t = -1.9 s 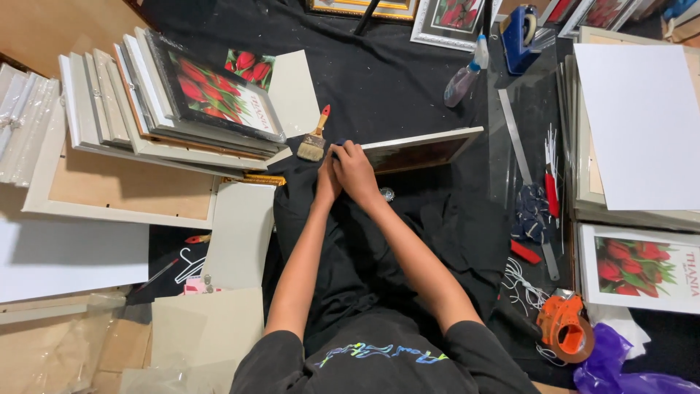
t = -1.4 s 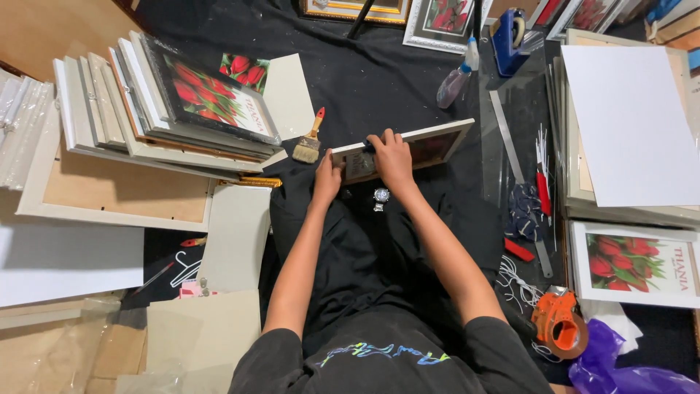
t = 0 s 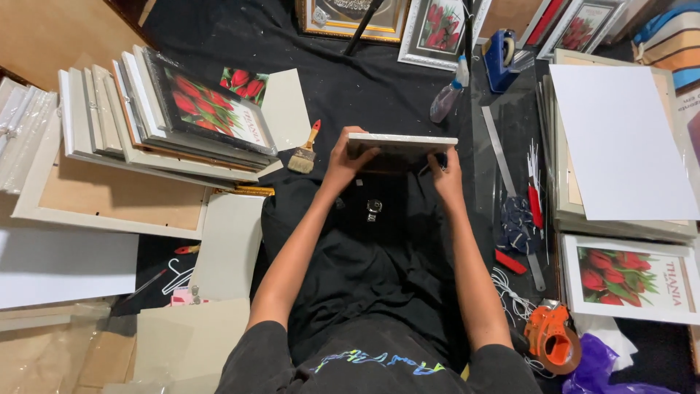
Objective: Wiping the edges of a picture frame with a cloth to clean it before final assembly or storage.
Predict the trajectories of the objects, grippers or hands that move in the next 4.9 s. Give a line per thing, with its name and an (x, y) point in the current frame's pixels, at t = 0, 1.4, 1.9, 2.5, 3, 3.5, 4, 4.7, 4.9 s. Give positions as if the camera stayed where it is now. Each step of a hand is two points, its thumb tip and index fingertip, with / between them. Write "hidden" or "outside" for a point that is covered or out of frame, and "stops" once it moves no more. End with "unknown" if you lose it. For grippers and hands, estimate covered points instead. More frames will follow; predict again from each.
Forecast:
beige picture frame with gold trim: (400, 151) (407, 150) (395, 151) (402, 148) (396, 150) (381, 132) (396, 159) (388, 169) (384, 165)
dark blue wiping cloth: (440, 161) (350, 142) (439, 134) (376, 136) (381, 141) (457, 121) (465, 171) (471, 170) (453, 161)
left hand: (381, 149)/(365, 132) (375, 150)/(365, 142) (376, 143)/(359, 127) (373, 143)/(353, 119) (375, 143)/(353, 119) (342, 156)/(311, 146) (339, 151)/(331, 147) (333, 162)/(320, 150) (332, 161)/(319, 147)
right hand: (427, 153)/(440, 138) (358, 150)/(349, 137) (443, 144)/(440, 132) (384, 148)/(379, 131) (378, 145)/(381, 128) (461, 130)/(455, 119) (461, 167)/(461, 165) (466, 172)/(473, 160) (439, 175)/(439, 158)

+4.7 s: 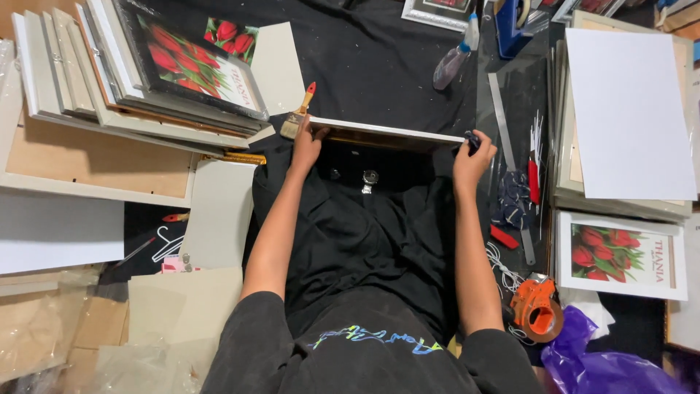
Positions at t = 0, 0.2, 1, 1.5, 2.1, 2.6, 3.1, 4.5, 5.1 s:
beige picture frame with gold trim: (385, 137) (380, 133) (382, 126) (391, 98) (402, 102) (397, 101) (402, 103) stops
dark blue wiping cloth: (471, 141) (454, 131) (436, 120) (445, 93) (384, 89) (440, 93) (344, 79) (462, 93) (350, 79)
left hand: (327, 127)/(313, 114) (326, 127)/(312, 111) (335, 117)/(321, 104) (348, 91)/(340, 86) (349, 94)/(340, 92) (353, 94)/(341, 91) (342, 94)/(339, 83) (359, 94)/(344, 81) (345, 98)/(346, 77)
right hand: (466, 144)/(475, 131) (438, 146)/(439, 128) (432, 124)/(435, 117) (447, 98)/(443, 87) (373, 104)/(372, 78) (437, 112)/(435, 86) (342, 94)/(332, 75) (460, 112)/(458, 87) (359, 93)/(345, 76)

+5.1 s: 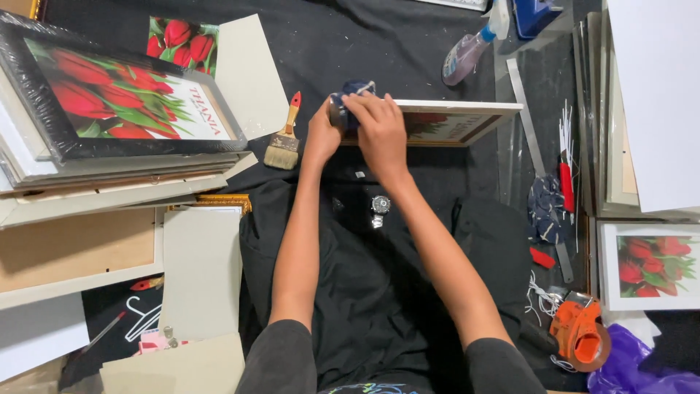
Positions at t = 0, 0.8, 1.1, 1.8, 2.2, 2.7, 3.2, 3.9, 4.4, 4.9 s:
beige picture frame with gold trim: (421, 120) (421, 122) (411, 121) (418, 122) (420, 124) (424, 124) (412, 118) (379, 124) stops
dark blue wiping cloth: (351, 101) (351, 107) (414, 107) (418, 104) (439, 101) (381, 102) (471, 98) (490, 155) stops
left hand: (344, 122)/(342, 93) (347, 118)/(337, 90) (353, 116)/(339, 95) (357, 115)/(347, 113) (356, 117)/(345, 98) (355, 117)/(339, 96) (350, 109)/(340, 102) (319, 115)/(305, 107) (326, 129)/(304, 109) (305, 127)/(292, 105)
right hand: (364, 118)/(345, 98) (362, 126)/(345, 98) (434, 127)/(414, 98) (420, 106)/(414, 99) (459, 122)/(441, 100) (391, 129)/(376, 100) (485, 139)/(483, 118) (508, 153)/(518, 148) (418, 152)/(432, 136) (442, 153)/(456, 150)

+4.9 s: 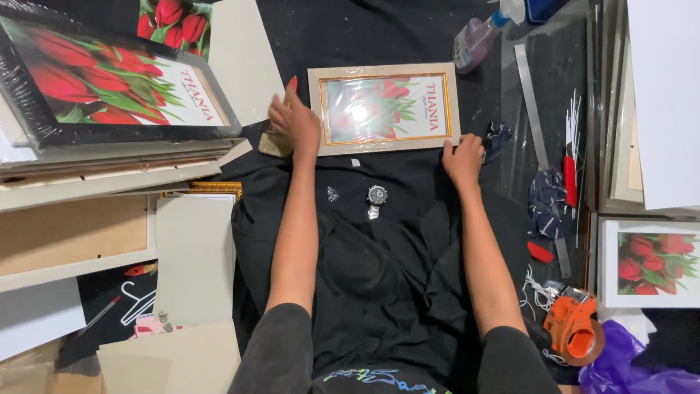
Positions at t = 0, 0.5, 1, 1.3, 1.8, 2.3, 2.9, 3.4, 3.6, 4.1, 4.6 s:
paintbrush with red-tipped handle: (278, 131) (321, 96) (447, 126) (442, 129) (475, 113) (389, 126) (368, 115) (336, 100) (416, 77) (345, 134) (520, 98)
left hand: (304, 113)/(291, 88) (325, 115)/(319, 100) (345, 132)/(329, 104) (333, 132)/(310, 113) (336, 133)/(316, 116) (323, 133)/(319, 116) stops
right hand: (447, 142)/(461, 139) (435, 140)/(442, 135) (441, 119)/(442, 113) (427, 139)/(425, 131) (470, 113)/(469, 109) (394, 128)/(387, 122) (370, 110)/(363, 115) (341, 109)/(334, 109) (420, 78)/(414, 80) (348, 140)/(342, 136) (510, 106)/(510, 106)

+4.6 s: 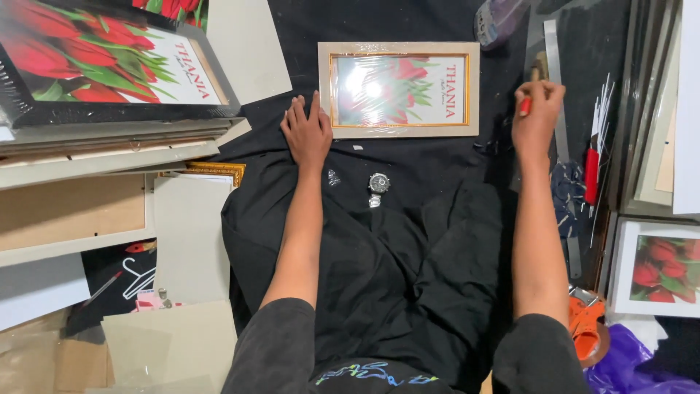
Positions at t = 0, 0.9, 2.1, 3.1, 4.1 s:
beige picture frame with gold trim: (399, 90) (395, 91) (669, 301) outside (664, 253)
paintbrush with red-tipped handle: (535, 81) (508, 100) stops
left hand: (319, 111)/(316, 93) (318, 104)/(316, 98) (568, 243)/(555, 244) outside (552, 209)/(574, 202)
right hand: (522, 90)/(522, 90) (462, 105)/(476, 98) outside outside (678, 284)/(679, 300)

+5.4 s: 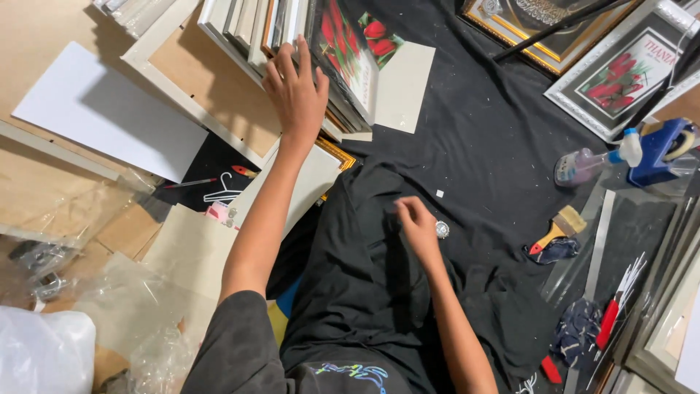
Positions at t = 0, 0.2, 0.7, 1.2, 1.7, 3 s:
black picture frame in plastic wrap: (345, 55) (321, 48) (359, 68) (445, 145) (443, 158) (468, 148)
left hand: (314, 67)/(301, 39) (315, 58)/(302, 56) (312, 80)/(301, 84) (390, 136)/(381, 137) (380, 166)/(363, 158) (395, 131)/(399, 127)
right hand: (399, 205)/(396, 208) (367, 185)/(363, 188) (427, 155)/(424, 156) (488, 186)/(488, 189) (506, 197)/(519, 199) (494, 180)/(509, 185)

